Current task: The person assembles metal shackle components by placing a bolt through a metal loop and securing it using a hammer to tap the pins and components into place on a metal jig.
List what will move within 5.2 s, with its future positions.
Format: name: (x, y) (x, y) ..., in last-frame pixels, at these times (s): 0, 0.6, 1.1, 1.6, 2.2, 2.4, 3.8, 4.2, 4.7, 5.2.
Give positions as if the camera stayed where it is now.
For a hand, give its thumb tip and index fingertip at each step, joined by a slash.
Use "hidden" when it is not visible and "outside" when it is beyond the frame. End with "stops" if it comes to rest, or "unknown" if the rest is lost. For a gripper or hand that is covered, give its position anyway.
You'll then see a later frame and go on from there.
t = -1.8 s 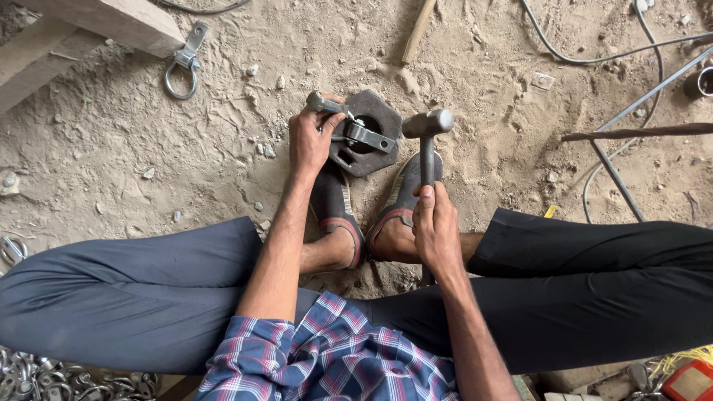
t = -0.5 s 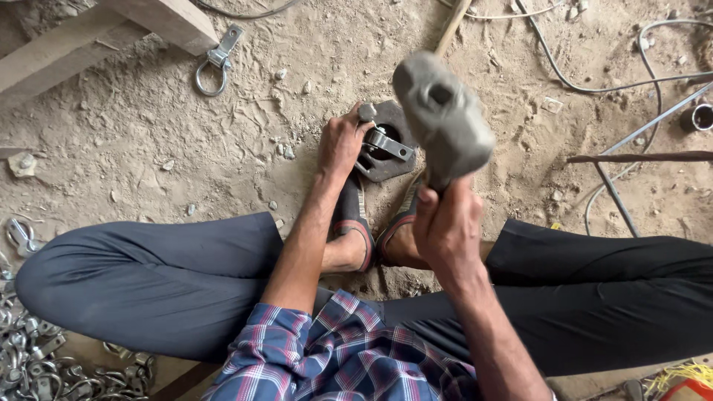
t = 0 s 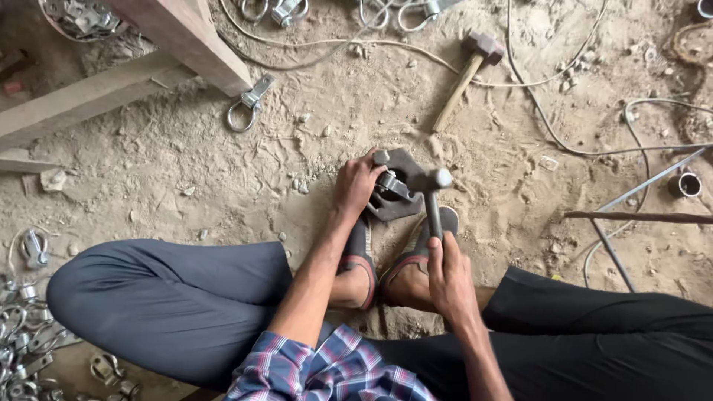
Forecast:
small steel hammer with metal handle: (432, 205) (460, 218) (463, 214) (460, 225) stops
steel bolt punch: (380, 159) (367, 141) (365, 140) (361, 147) (386, 159) (380, 158) (385, 163) stops
metal ring shackle with strap: (389, 182) (393, 179) (399, 177) (396, 183) (457, 222) (450, 223) (417, 249) (440, 234) (442, 222) (443, 210)
left hand: (383, 166)/(381, 153) (383, 152)/(377, 145) (380, 151)/(376, 143) (376, 154)/(370, 151) (378, 175)/(370, 159) (378, 175)/(369, 159) (421, 246)/(409, 235) (421, 234)/(425, 228) (417, 210)/(418, 217) (406, 192)/(411, 200)
right hand: (435, 240)/(433, 247) (447, 250)/(473, 223) (429, 233)/(445, 208) (390, 194)/(411, 192) (457, 237)/(466, 244) (443, 239)/(463, 222) (423, 259)/(424, 249) (455, 217)/(454, 240) (479, 200)/(464, 220) (485, 199)/(462, 204)

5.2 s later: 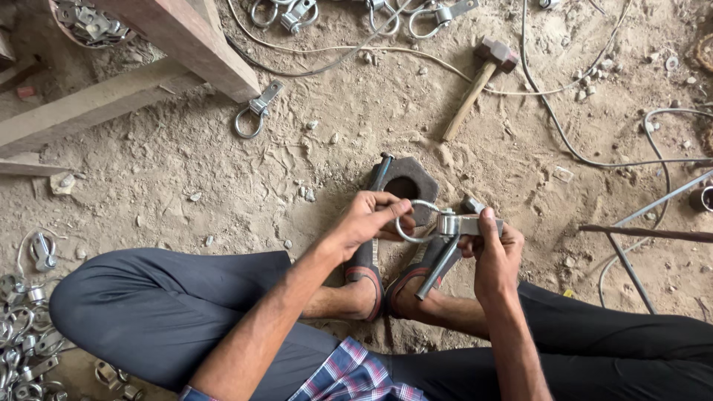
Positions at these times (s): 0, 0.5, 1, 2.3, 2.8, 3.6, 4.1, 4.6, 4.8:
metal ring shackle with strap: (443, 224) (452, 206) (450, 203) (441, 208) (436, 212) (426, 213) (419, 222) stops
left hand: (405, 205)/(411, 212) (404, 207)/(412, 182) (417, 220)/(411, 171) (395, 191)/(409, 200) (391, 185)/(400, 206) (388, 181)/(397, 199) (413, 207)/(400, 189) (412, 202)/(406, 199) (399, 192)/(403, 198)
right hand: (487, 214)/(463, 218) (497, 211)/(472, 217) (496, 212)/(467, 219) (487, 215)/(459, 223) (483, 217)/(454, 214) (455, 232)/(444, 228) (441, 239)/(435, 233) stops

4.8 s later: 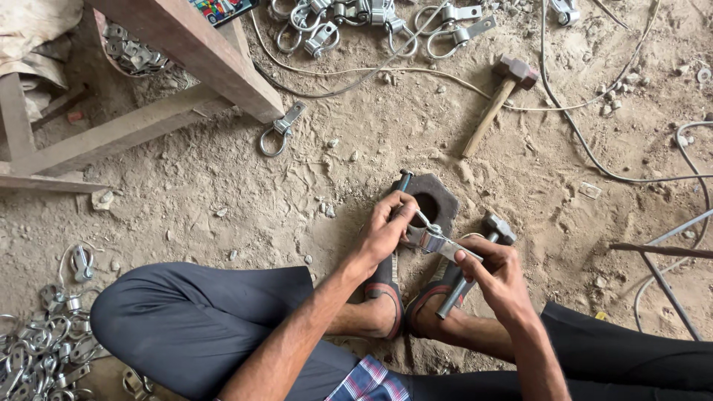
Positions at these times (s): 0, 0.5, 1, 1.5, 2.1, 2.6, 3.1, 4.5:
steel bolt punch: (402, 184) (394, 186) (386, 182) (358, 162) (383, 175) stops
metal ring shackle with strap: (430, 238) (446, 234) (435, 218) (416, 211) (411, 206) stops
left hand: (412, 208)/(417, 214) (407, 204)/(387, 182) (389, 194)/(383, 187) (371, 176)/(352, 149) (392, 187)/(389, 170) (394, 185)/(391, 170) (396, 181)/(395, 169) (392, 181)/(387, 166)
right hand: (456, 255)/(451, 253) (455, 250)/(460, 240) (453, 237)/(451, 232) (426, 226)/(428, 209) stops

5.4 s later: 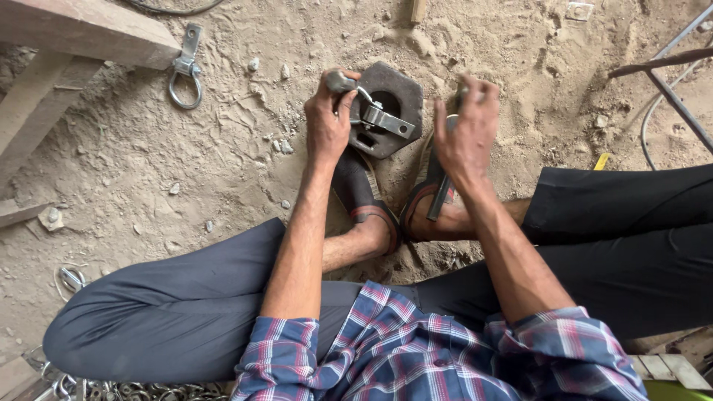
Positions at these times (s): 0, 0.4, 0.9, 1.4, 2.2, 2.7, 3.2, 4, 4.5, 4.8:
small steel hammer with metal handle: (458, 136) (471, 123) (410, 114) (408, 127) (448, 113) (428, 118) (377, 122) (453, 127) (445, 127) (442, 129)
steel bolt punch: (342, 84) (359, 82) (362, 92) (349, 97) (333, 84) (343, 85) (338, 87) stops
metal ring shackle with strap: (375, 116) (375, 112) (375, 126) (371, 121) (379, 111) (375, 112) (375, 131) (375, 112) stops
left hand: (351, 88)/(351, 79) (357, 84)/(359, 66) (358, 93)/(355, 76) (349, 95)/(351, 81) (349, 87)/(344, 73) (350, 88)/(350, 77) (360, 102)/(365, 93) (345, 94)/(339, 83) (349, 93)/(345, 80) (349, 94)/(347, 83)
right hand: (433, 103)/(460, 76) (464, 143)/(481, 114) (421, 157)/(434, 124) (422, 161)/(416, 157) (449, 145)/(436, 144) (434, 148)/(430, 150) (393, 154)/(408, 139) (454, 158)/(444, 160) (448, 159)/(438, 161) (446, 161)/(438, 163)

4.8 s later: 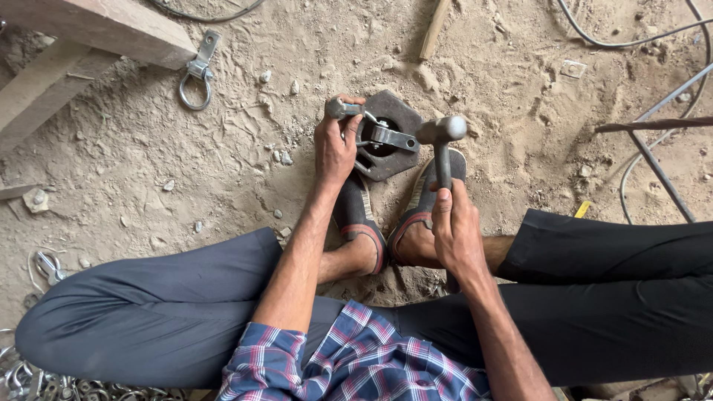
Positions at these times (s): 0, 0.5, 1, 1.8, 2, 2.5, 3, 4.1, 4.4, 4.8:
small steel hammer with metal handle: (442, 159) (411, 162) (372, 143) (456, 166) (453, 166) (455, 168) (415, 147) (440, 160) stops
steel bolt punch: (343, 109) (355, 119) (345, 117) (328, 114) (330, 114) (334, 111) (352, 113) (324, 116) (331, 110) (332, 111)
metal ring shackle with strap: (381, 134) (379, 141) (376, 150) (377, 131) (380, 133) stops
left hand: (357, 114)/(356, 104) (360, 118)/(362, 105) (360, 119)/(360, 106) (342, 117)/(337, 105) (344, 116)/(339, 104) (347, 115)/(343, 104) (354, 118)/(350, 106) (340, 118)/(332, 110) (344, 115)/(337, 103) (345, 114)/(341, 104)
right hand: (443, 189)/(434, 190) (416, 196)/(422, 185) (382, 180)/(388, 177) (457, 197)/(440, 205) (454, 197)/(438, 204) (455, 199)/(439, 206) (417, 190)/(427, 184) (447, 185)/(436, 197) stops

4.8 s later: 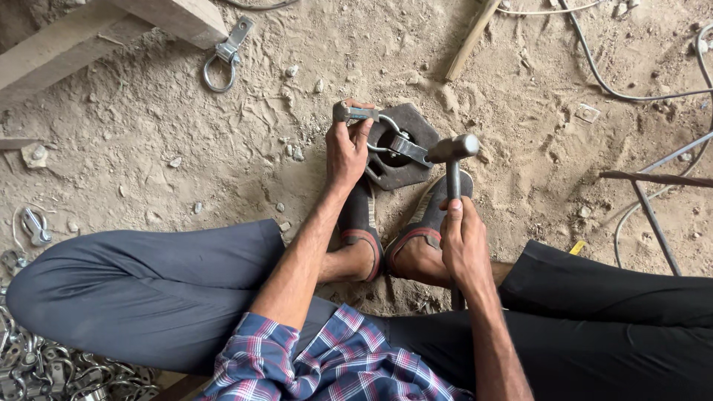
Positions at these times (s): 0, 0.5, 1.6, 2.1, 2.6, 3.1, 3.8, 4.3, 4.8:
small steel hammer with metal handle: (452, 177) (448, 177) (387, 132) (491, 180) (480, 180) (443, 168) (444, 187) (464, 190) (457, 187)
steel bolt punch: (354, 113) (355, 112) hidden (366, 115) (363, 112) (379, 113) (380, 120) (362, 118) (367, 118)
left hand: (367, 117)/(364, 107) (369, 117)/(367, 108) (375, 121)/(371, 107) (378, 121)/(377, 111) (377, 117)/(373, 105) (382, 115)/(382, 102) (384, 119)/(382, 109) (376, 122)/(373, 110) (380, 122)/(376, 110)
right hand: (457, 199)/(444, 210) (453, 199)/(440, 209) (392, 166)/(402, 168) (485, 208)/(470, 217) (477, 206)/(462, 217) (445, 201)/(451, 198) (445, 224)/(443, 224) (466, 218)/(454, 224) (459, 214)/(451, 221)

